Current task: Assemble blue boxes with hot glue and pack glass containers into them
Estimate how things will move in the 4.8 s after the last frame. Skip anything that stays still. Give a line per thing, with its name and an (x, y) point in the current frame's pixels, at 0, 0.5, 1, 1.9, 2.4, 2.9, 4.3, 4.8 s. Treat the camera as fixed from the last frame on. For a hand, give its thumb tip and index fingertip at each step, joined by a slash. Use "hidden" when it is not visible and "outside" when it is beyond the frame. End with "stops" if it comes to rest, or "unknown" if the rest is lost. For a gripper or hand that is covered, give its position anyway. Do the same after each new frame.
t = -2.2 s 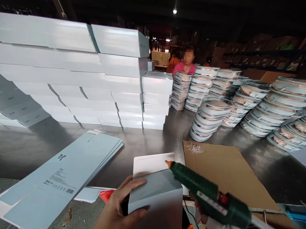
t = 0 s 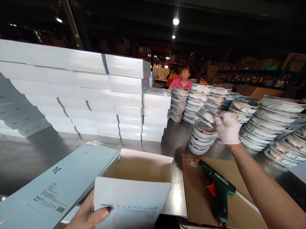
green hot glue gun: (218, 186) (218, 186) (218, 186) (229, 177) (171, 185) (201, 184) (203, 182) (203, 182)
light blue cardboard box: hidden (157, 198) (154, 190) (155, 183) (158, 180) (160, 183) (153, 183) (195, 130)
clear oval container with blue rim: (209, 118) (187, 142) (152, 180) hidden hidden hidden hidden hidden

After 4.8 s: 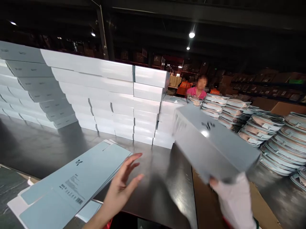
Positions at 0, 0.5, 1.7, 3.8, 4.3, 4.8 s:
green hot glue gun: (230, 202) (230, 202) (230, 202) hidden outside (231, 207)
light blue cardboard box: (213, 143) (176, 95) (177, 98) stops
light blue cardboard box: (76, 180) (76, 180) (164, 224) (165, 222) (160, 222) outside
left hand: (139, 173)/(139, 159) (96, 156)/(93, 151) (148, 222)/(153, 200) outside/(165, 214) outside/(151, 211) outside/(152, 224)
right hand: (202, 169)/(213, 152) (176, 103)/(182, 87) (192, 219)/(195, 196) unknown

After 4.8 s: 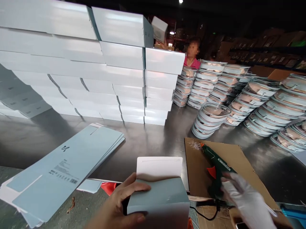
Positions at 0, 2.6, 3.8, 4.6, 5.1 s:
green hot glue gun: (219, 167) (227, 173) (220, 168) (181, 166) (207, 163)
light blue cardboard box: (159, 197) hidden (155, 163) (161, 161) (162, 161)
right hand: (216, 178)/(217, 170) (192, 156)/(192, 142) (224, 170)/(223, 178) (174, 176)/(170, 171) (204, 170)/(198, 171)

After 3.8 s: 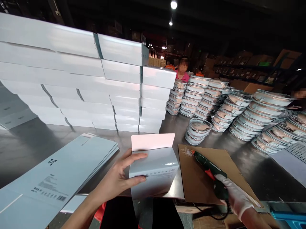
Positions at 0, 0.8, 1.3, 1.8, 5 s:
green hot glue gun: (211, 172) (176, 171) (198, 166) (211, 173) (217, 176)
light blue cardboard box: (153, 169) (159, 167) (158, 167) (157, 166) (163, 59)
light blue cardboard box: (52, 179) (52, 179) (52, 179) (52, 179) (147, 187)
left hand: (145, 174)/(148, 156) (157, 170)/(158, 153) (151, 167)/(152, 152) (142, 177)/(149, 157) (128, 204)/(135, 174)
right hand: (215, 174)/(214, 182) (170, 181)/(166, 177) (196, 173)/(191, 175) (217, 171)/(218, 171) (172, 182)/(174, 162)

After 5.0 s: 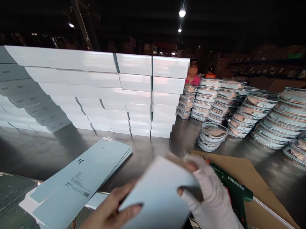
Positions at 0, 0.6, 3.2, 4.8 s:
green hot glue gun: (232, 188) (232, 188) (235, 189) (238, 190)
light blue cardboard box: (158, 194) (168, 173) (162, 215) (144, 188)
left hand: (139, 210)/(146, 179) (139, 160)/(144, 149) outside/(150, 205) (124, 196)/(130, 178)
right hand: (183, 191)/(184, 170) (193, 170)/(203, 147) (232, 196)/(232, 192) (206, 134)/(210, 129)

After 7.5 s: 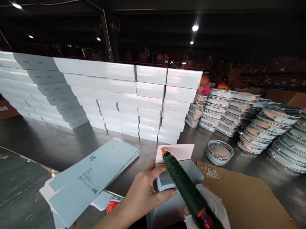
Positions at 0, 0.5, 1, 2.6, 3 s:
green hot glue gun: (189, 190) (224, 201) (248, 209) (246, 205) (246, 205)
left hand: (172, 187)/(174, 169) (167, 185)/(169, 169) (160, 197)/(167, 175) (160, 197)/(164, 185) (157, 191)/(160, 181)

